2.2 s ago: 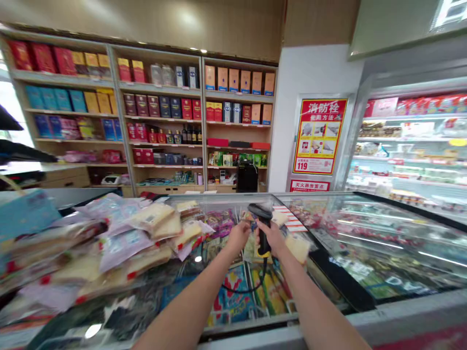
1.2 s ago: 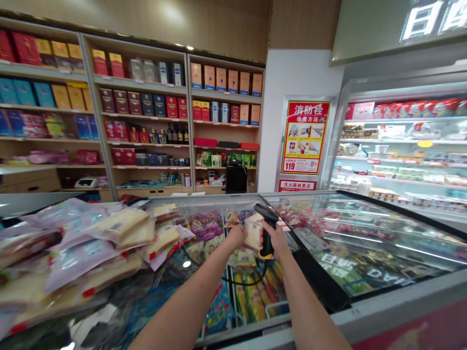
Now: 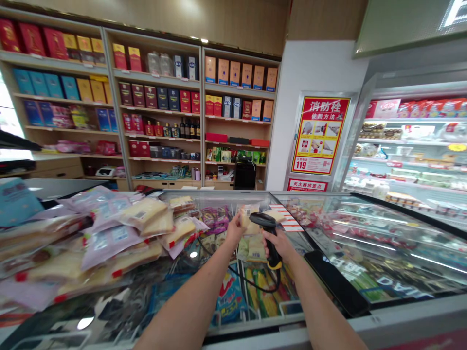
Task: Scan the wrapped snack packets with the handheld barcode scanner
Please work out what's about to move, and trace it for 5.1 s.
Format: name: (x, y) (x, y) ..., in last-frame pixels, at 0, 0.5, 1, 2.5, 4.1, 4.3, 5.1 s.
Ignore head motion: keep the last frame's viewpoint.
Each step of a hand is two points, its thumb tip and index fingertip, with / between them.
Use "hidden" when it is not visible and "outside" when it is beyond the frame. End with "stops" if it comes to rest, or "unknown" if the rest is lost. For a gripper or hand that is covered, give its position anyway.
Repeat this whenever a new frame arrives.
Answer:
black and yellow barcode scanner: (269, 234) (252, 236) (218, 242) (279, 219) (253, 233) (228, 233) (236, 233)
clear-wrapped sandwich packet: (249, 216) (229, 210) (177, 214) (172, 226) stops
clear-wrapped sandwich packet: (276, 215) (276, 215) (276, 215) (265, 210) (225, 207) (185, 201) (176, 220)
left hand: (247, 231)/(244, 213) (232, 224)/(223, 209) (170, 226)/(169, 211) (264, 213)/(261, 211) (225, 215)/(216, 205) (187, 210)/(177, 200) (211, 227)/(206, 223)
right hand: (260, 232)/(264, 242) (243, 234)/(245, 236) (208, 239)/(213, 241) (273, 219)/(274, 222) (245, 229)/(246, 233) (221, 227)/(223, 236) (228, 227)/(234, 232)

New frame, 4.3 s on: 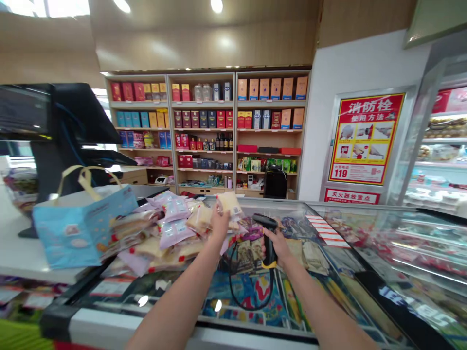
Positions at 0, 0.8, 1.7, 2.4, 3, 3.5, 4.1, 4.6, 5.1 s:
black and yellow barcode scanner: (268, 235) (274, 236) hidden (288, 237) (305, 234) (364, 216) (327, 251) (307, 256) (285, 232)
clear-wrapped sandwich packet: (229, 203) (224, 219) (217, 256) (219, 262) (191, 287) (185, 278) (190, 282) (217, 244) (251, 223)
left hand: (229, 211)/(221, 203) (250, 229)/(246, 224) (241, 238)/(242, 230) (232, 226)/(235, 216) (236, 301)/(232, 264) (221, 299)/(227, 285) (181, 288)/(169, 284) (212, 251)/(208, 239) (249, 227)/(247, 221)

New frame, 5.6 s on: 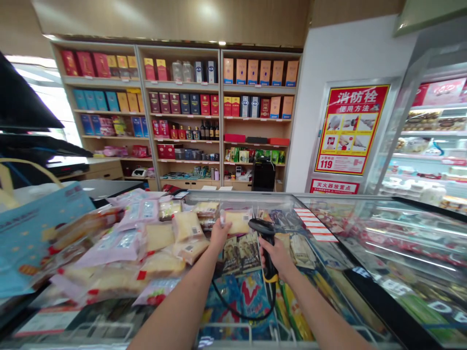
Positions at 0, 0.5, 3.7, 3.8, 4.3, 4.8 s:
black and yellow barcode scanner: (266, 243) (267, 244) (259, 243) (259, 243) (258, 248) (256, 251)
clear-wrapped sandwich packet: (187, 226) (187, 226) hidden (233, 225) (226, 223) (226, 224)
clear-wrapped sandwich packet: (237, 222) (237, 221) (323, 232) stops
right hand: (256, 236)/(261, 247) (256, 239)/(261, 250) (249, 241)/(254, 247) (249, 241)/(254, 248) (246, 246)/(253, 249) (246, 247)/(253, 256)

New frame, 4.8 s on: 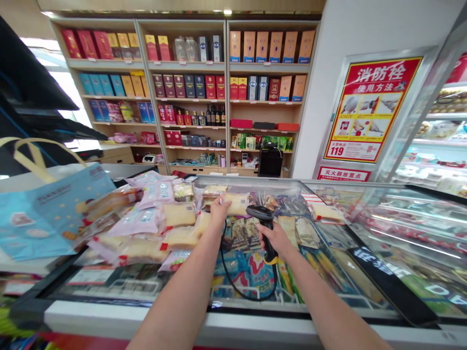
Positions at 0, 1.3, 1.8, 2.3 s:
black and yellow barcode scanner: (265, 228) (342, 215) (317, 217) (272, 215)
clear-wrapped sandwich packet: (236, 204) (320, 199) (334, 208) (334, 208)
clear-wrapped sandwich packet: (203, 224) (203, 224) (203, 224) (214, 228)
left hand: (233, 201)/(229, 199) (317, 206)/(311, 199) (264, 209)/(259, 202) (213, 228)/(206, 214)
right hand: (256, 225)/(261, 233) (332, 205)/(335, 215) (306, 208)/(310, 219) (262, 208)/(268, 216)

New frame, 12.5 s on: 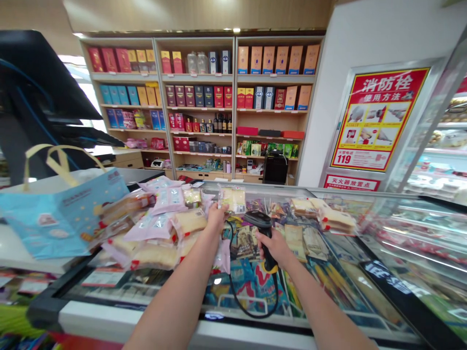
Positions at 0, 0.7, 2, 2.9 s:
black and yellow barcode scanner: (263, 235) (268, 233) (322, 219) (269, 234)
clear-wrapped cake packet: (233, 200) (241, 200) (303, 195) (303, 202)
left hand: (229, 206)/(224, 204) (237, 204)/(231, 203) (281, 192)/(277, 191) (189, 224)/(188, 217)
right hand: (253, 232)/(257, 236) (256, 227)/(262, 238) (309, 212)/(316, 220) (257, 229)/(265, 235)

